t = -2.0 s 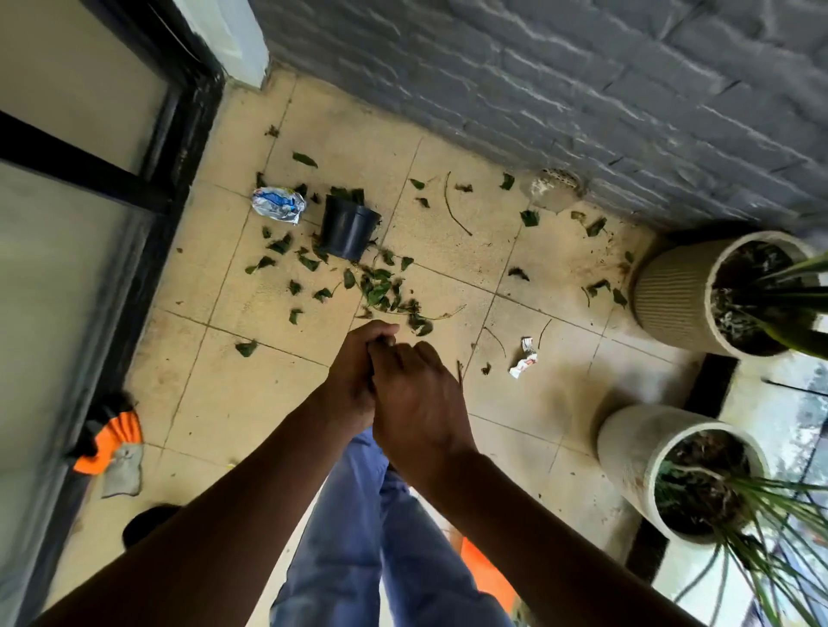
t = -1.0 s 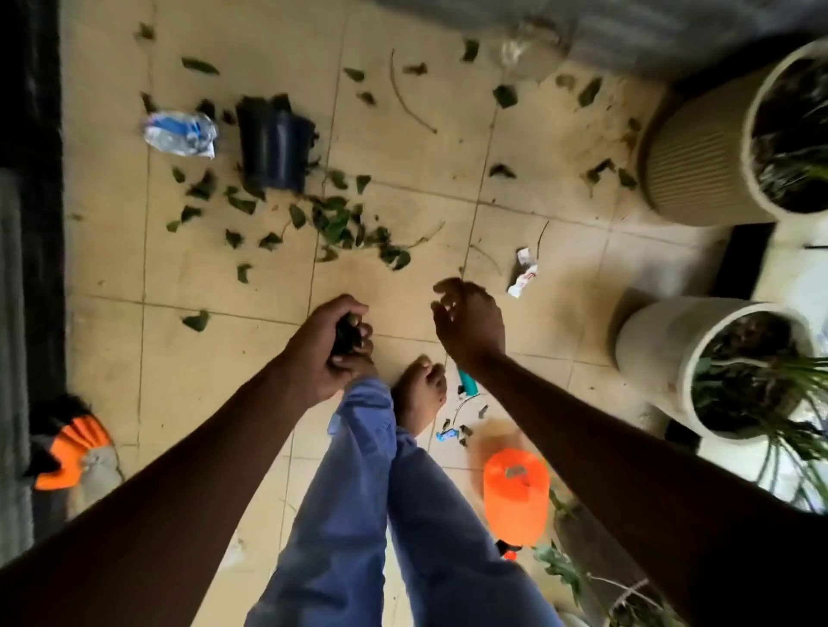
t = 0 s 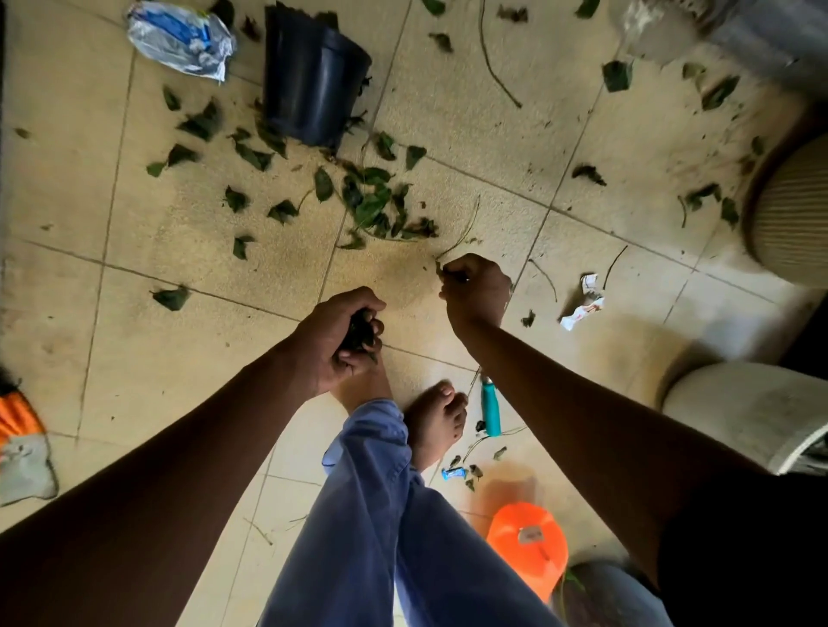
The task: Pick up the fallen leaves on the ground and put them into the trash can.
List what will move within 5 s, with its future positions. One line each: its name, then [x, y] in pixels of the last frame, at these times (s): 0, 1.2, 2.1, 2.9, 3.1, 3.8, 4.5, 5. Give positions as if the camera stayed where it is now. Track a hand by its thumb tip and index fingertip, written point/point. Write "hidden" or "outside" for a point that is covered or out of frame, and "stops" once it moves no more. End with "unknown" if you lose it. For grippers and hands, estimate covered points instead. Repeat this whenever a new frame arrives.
bunch of green leaves: [358, 331] [329, 293] [267, 147] [259, 309] [282, 301] [318, 337] [332, 331] [332, 326]
dark green leaf sprig: [454, 275] [387, 239] [274, 83] hidden hidden hidden hidden hidden
small clump of green leaves: [370, 208] [370, 208] [370, 208] [370, 208] [376, 208] [398, 205] [417, 202] [414, 175]
left hand: [384, 309]/[364, 317] [356, 260]/[341, 272] [298, 84]/[281, 116] unknown
right hand: [449, 279]/[441, 272] [384, 242]/[384, 227] [241, 235]/[218, 223] [273, 338]/[255, 312] [352, 232]/[328, 206] [389, 215]/[378, 203] [415, 206]/[417, 202] [430, 177]/[424, 168]

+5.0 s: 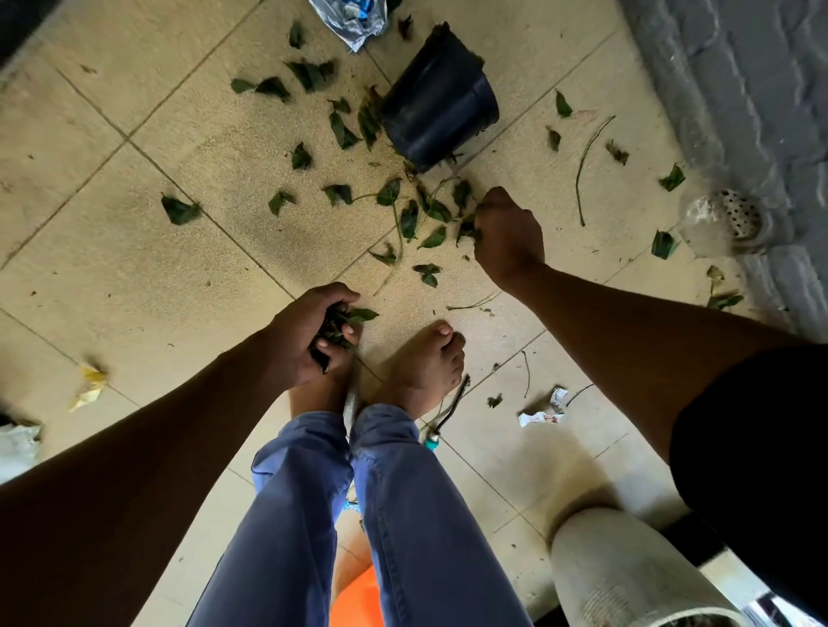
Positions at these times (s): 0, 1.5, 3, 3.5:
small clump of green leaves: [467, 228] [480, 207] [509, 244] [532, 224]
right hand: [486, 242]/[485, 231] [495, 217]/[489, 198] [506, 257]/[504, 243] [527, 245]/[530, 217]

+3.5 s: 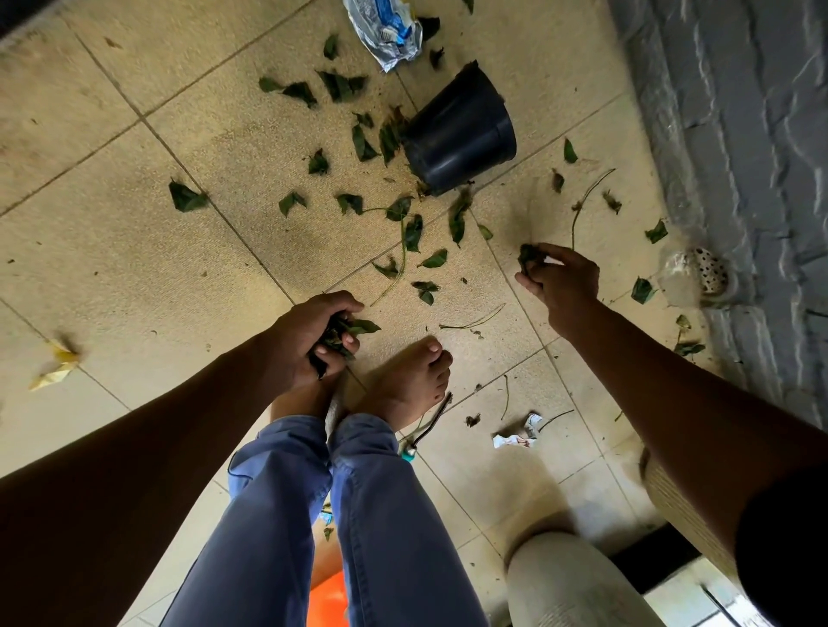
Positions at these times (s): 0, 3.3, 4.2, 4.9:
bunch of green leaves: [336, 337] [348, 313] [368, 333] [343, 350]
small clump of green leaves: [530, 257] [506, 222] [386, 314] hidden
left hand: [363, 309]/[342, 317] [416, 314]/[415, 332] [392, 291]/[391, 313] [378, 274]/[363, 321]
right hand: [524, 276]/[529, 251] [511, 207]/[517, 216] [392, 323]/[384, 330] [366, 338]/[349, 341]

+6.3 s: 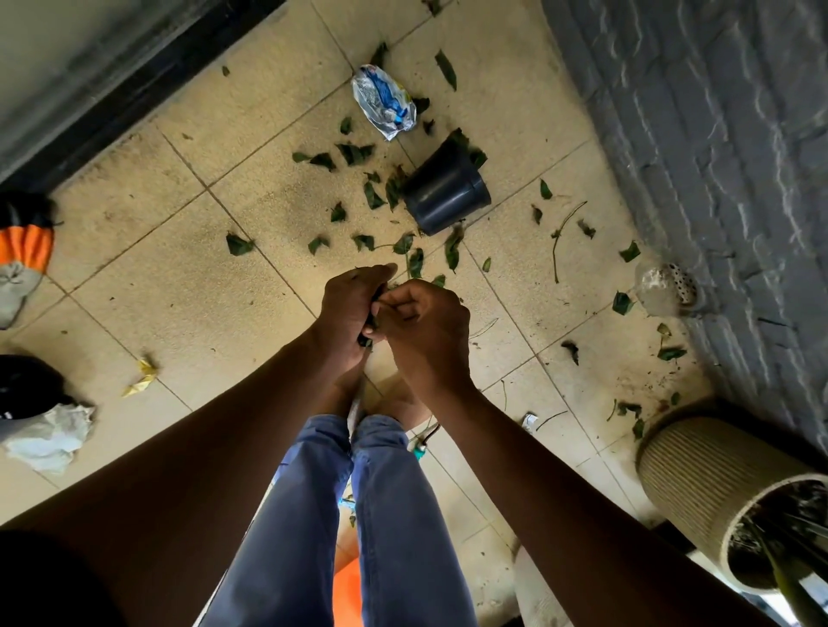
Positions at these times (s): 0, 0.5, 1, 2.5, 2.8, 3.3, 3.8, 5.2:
bunch of green leaves: [370, 318] [371, 309] [356, 310] [339, 342] [341, 344] [339, 348] [332, 360] [331, 356]
small handful of green leaves: [415, 262] [415, 262] [415, 262] [443, 281] [434, 290] [445, 301] [423, 313] [392, 291]
left hand: [393, 272]/[373, 294] [380, 264]/[375, 291] [365, 280]/[354, 290] [359, 312]/[346, 320] [364, 312]/[351, 324] [360, 317]/[347, 328] [354, 332]/[347, 339] [350, 327]/[341, 331]
right hand: [382, 308]/[379, 307] [371, 296]/[405, 303] [402, 291]/[404, 298] [447, 277]/[450, 276] [433, 303]/[436, 271] [443, 304]/[440, 302] [425, 316]/[428, 305] [396, 300]/[390, 273]

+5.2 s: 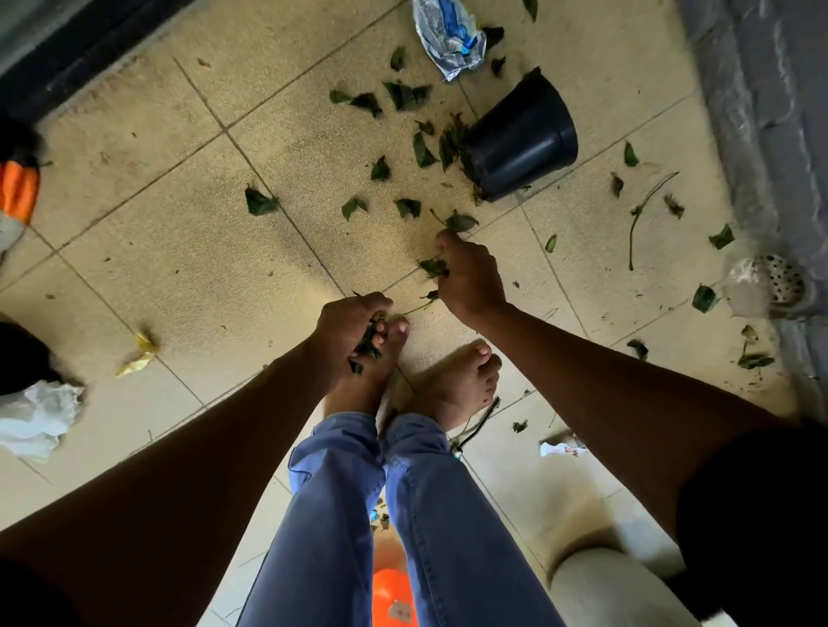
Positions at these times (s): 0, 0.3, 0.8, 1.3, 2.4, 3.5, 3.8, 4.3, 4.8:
bunch of green leaves: [367, 341] [363, 343] [360, 331] [360, 325] [357, 280] [272, 317] [263, 294] [220, 247] [275, 281]
small handful of green leaves: [437, 269] [427, 264] [489, 238] [465, 235] [404, 232] hidden hidden hidden hidden
left hand: [392, 307]/[382, 312] [390, 310]/[377, 316] [385, 295]/[370, 303] [387, 290]/[372, 296] [359, 223]/[352, 249] [267, 239]/[290, 266] [289, 236]/[258, 285] [249, 196]/[230, 236] [278, 233]/[273, 258]
right hand: [445, 279]/[439, 246] [441, 264]/[437, 257] [481, 240]/[492, 230] [478, 232]/[467, 222] [384, 245]/[412, 240] [265, 333]/[252, 294] [268, 315]/[250, 274] [223, 281]/[218, 268] [374, 199]/[353, 187]

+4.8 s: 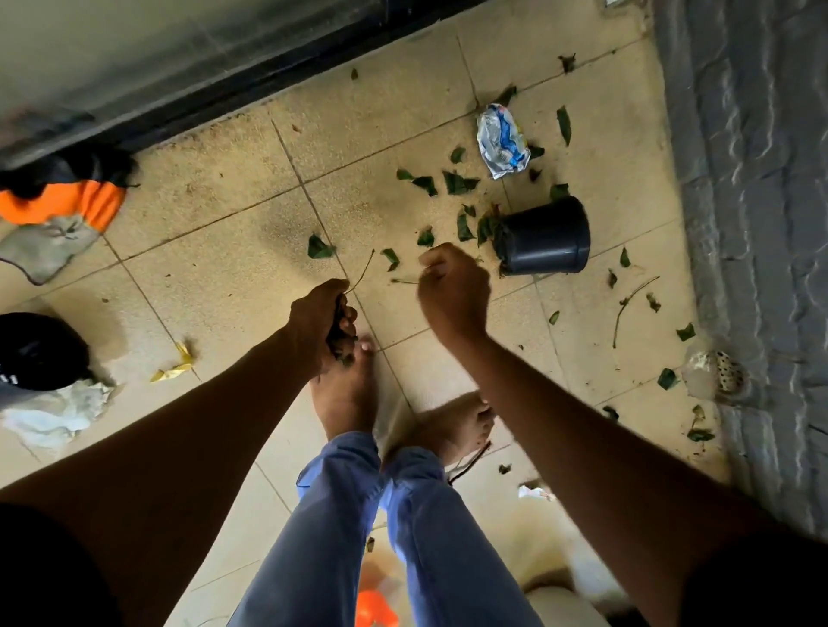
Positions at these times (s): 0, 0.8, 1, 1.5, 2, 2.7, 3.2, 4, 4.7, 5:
bunch of green leaves: [339, 328] [337, 334] [331, 334] [317, 331] [285, 335] [314, 337] [316, 339] [316, 331] [319, 342] [323, 341]
crumpled dark green leaves: [441, 257] [426, 236] [416, 240] [381, 256] [337, 261] [459, 225] [460, 186] [449, 167] [428, 183] [439, 190]
left hand: [346, 286]/[344, 310] [347, 295]/[336, 312] [341, 293]/[328, 309] [328, 289]/[317, 308] [296, 294]/[280, 310] [327, 298]/[313, 315] [330, 298]/[315, 314] [325, 287]/[320, 307] [331, 301]/[316, 318] [332, 299]/[319, 317]
right hand: [434, 275]/[420, 263] [430, 244]/[424, 233] [408, 245]/[408, 243] [390, 261]/[382, 254] [346, 262]/[335, 264] [464, 239]/[453, 231] [468, 198]/[471, 175] [460, 172]/[449, 164] [434, 190]/[435, 178] [451, 198]/[442, 191]

